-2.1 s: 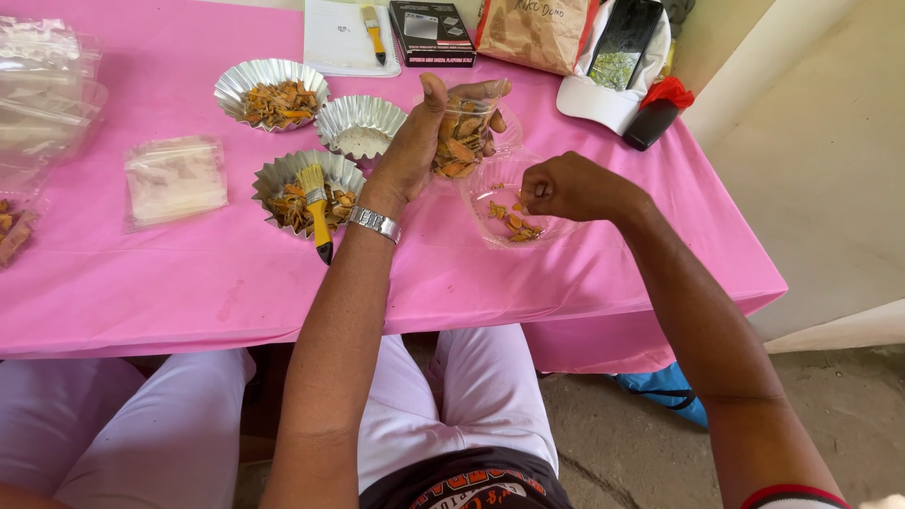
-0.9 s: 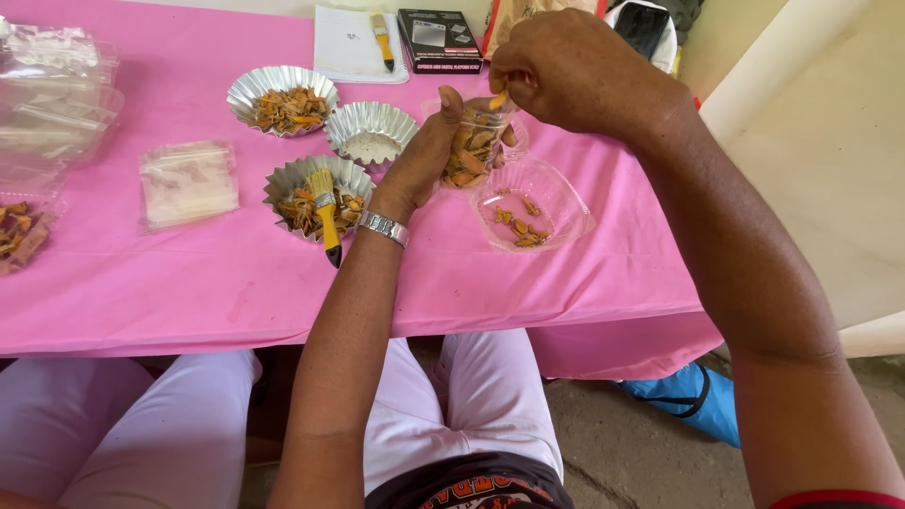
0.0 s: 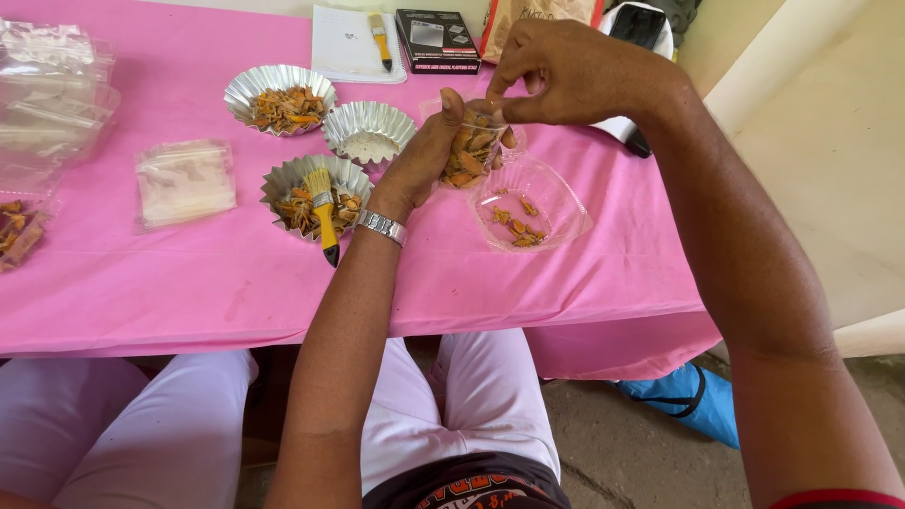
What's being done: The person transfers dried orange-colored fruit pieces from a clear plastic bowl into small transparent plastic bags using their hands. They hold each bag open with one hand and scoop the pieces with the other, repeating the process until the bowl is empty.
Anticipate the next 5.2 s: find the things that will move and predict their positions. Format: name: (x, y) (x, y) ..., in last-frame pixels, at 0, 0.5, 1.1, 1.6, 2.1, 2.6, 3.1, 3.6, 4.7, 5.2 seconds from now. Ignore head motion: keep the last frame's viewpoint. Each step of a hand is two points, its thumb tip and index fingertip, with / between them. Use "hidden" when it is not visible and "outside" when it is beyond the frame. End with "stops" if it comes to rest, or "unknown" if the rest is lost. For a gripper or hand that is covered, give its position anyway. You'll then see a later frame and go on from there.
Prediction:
left hand: (451, 91)/(509, 112) (445, 92)/(517, 109) (458, 94)/(511, 115) (470, 90)/(507, 97) (466, 86)/(507, 112) (457, 92)/(510, 121) (448, 90)/(513, 124) stops
right hand: (503, 114)/(491, 104) (478, 123)/(466, 108) (475, 131)/(481, 130) (479, 125)/(475, 115) (495, 115)/(490, 91) (492, 123)/(494, 116) (493, 130)/(476, 123) (486, 131)/(470, 119) (522, 229)/(522, 224) (539, 143)/(531, 125)

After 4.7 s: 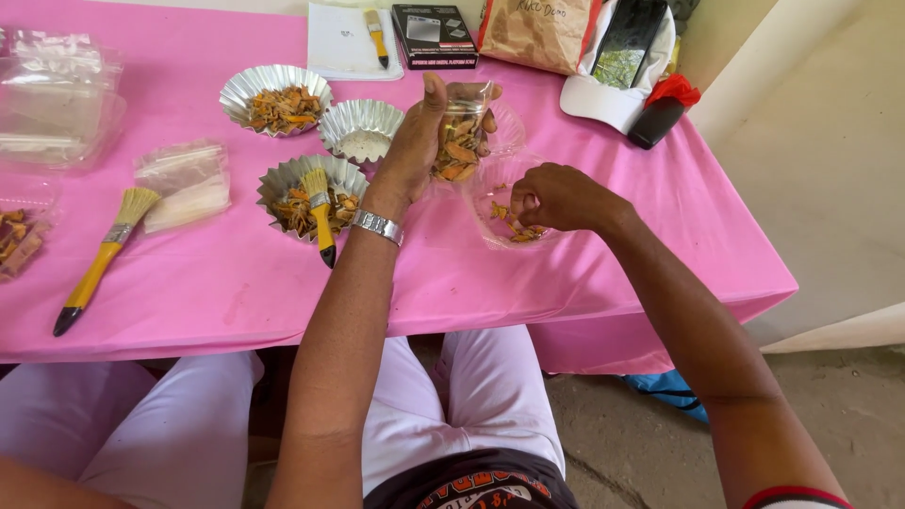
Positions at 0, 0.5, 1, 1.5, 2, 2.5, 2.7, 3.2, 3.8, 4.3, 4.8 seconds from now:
left hand: (431, 82)/(494, 94) (435, 86)/(507, 102) (446, 87)/(512, 105) (454, 88)/(509, 133) (448, 86)/(510, 107) (445, 93)/(506, 98) (446, 93)/(506, 100) (461, 94)/(486, 120) (454, 88)/(493, 106) stops
right hand: (521, 223)/(520, 218) (535, 136)/(526, 118) (482, 84)/(475, 83) (484, 100)/(470, 102) (478, 113)/(461, 107) (477, 66)/(470, 66) (499, 96)/(489, 66) (482, 101)/(484, 99) (543, 193)/(556, 205) (545, 199)/(549, 213) (531, 200)/(535, 196)

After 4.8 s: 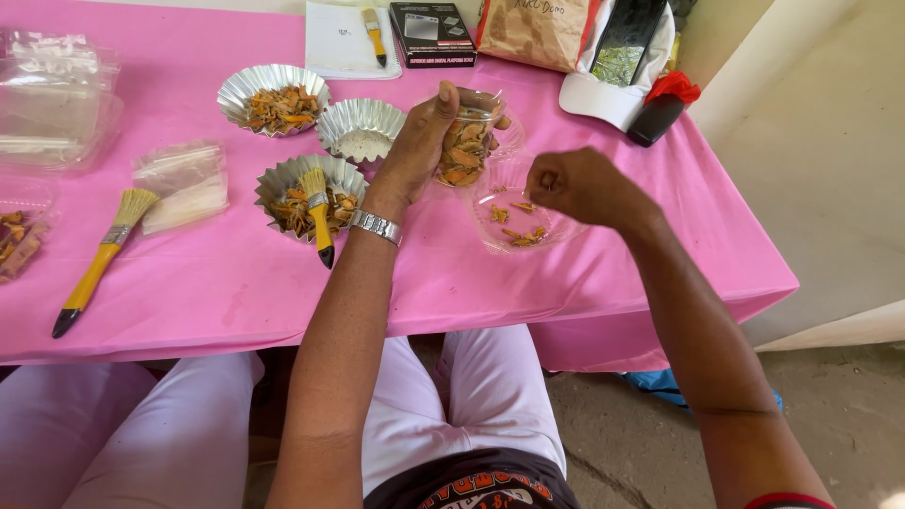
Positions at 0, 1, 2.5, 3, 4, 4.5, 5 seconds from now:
small clear plastic bag of dried fruit: (467, 144) (467, 149) (462, 152) (456, 146) (471, 168) (472, 251) (472, 249)
left hand: (450, 92)/(493, 109) (445, 89)/(499, 119) (442, 83)/(473, 137) (428, 74)/(478, 120) (455, 78)/(487, 109) (461, 102)/(470, 122) (461, 198)/(459, 198)
right hand: (530, 201)/(534, 197) (473, 85)/(471, 81) (467, 134)/(464, 138) (471, 116)/(459, 112) (496, 131)/(484, 127) (507, 158)/(505, 145) (504, 214)/(495, 189)

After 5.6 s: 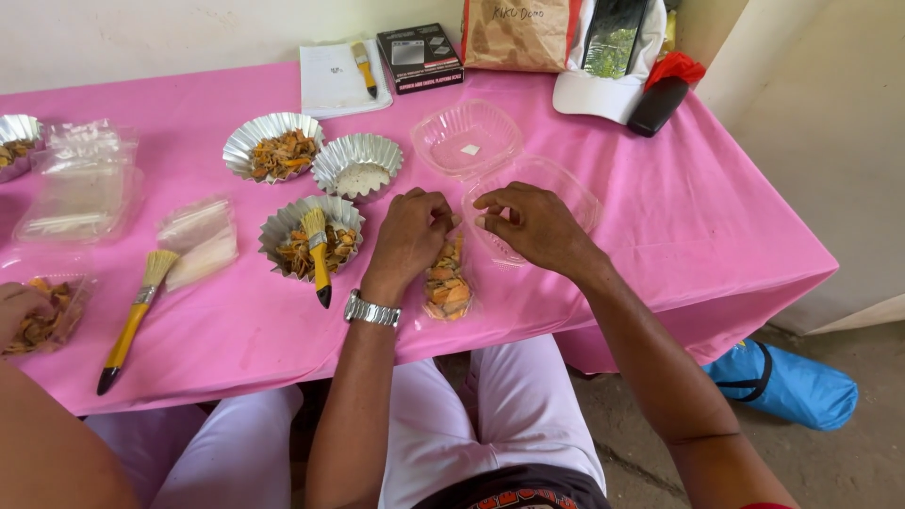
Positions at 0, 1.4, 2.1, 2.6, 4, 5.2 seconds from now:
small clear plastic bag of dried fruit: (445, 276) (440, 197) (432, 198) (429, 199) (433, 200) (424, 196)
dried orange fruit piece: hidden (527, 212) (527, 212) (527, 212) (466, 111) hidden
left hand: (453, 220)/(451, 226) (430, 161)/(440, 184) (420, 155)/(430, 184) (421, 155)/(439, 180) (421, 157)/(428, 189) (412, 156)/(431, 169)
right hand: (487, 221)/(474, 205) (464, 207)/(453, 200) (454, 200)/(450, 193) (449, 191)/(438, 176) (471, 121)/(476, 116) (470, 144)/(473, 141)

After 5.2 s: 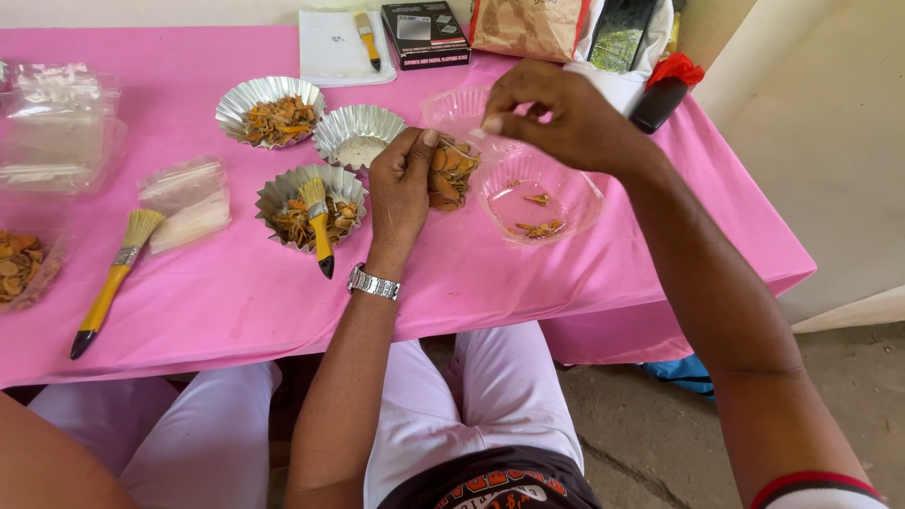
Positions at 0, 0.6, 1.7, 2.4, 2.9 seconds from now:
dried orange fruit piece: hidden hidden (468, 120) (458, 123) (451, 129)
right hand: (490, 124)/(492, 122) (547, 197)/(549, 193) (488, 122)/(490, 127) (471, 120)/(476, 126) (466, 120)/(464, 117)

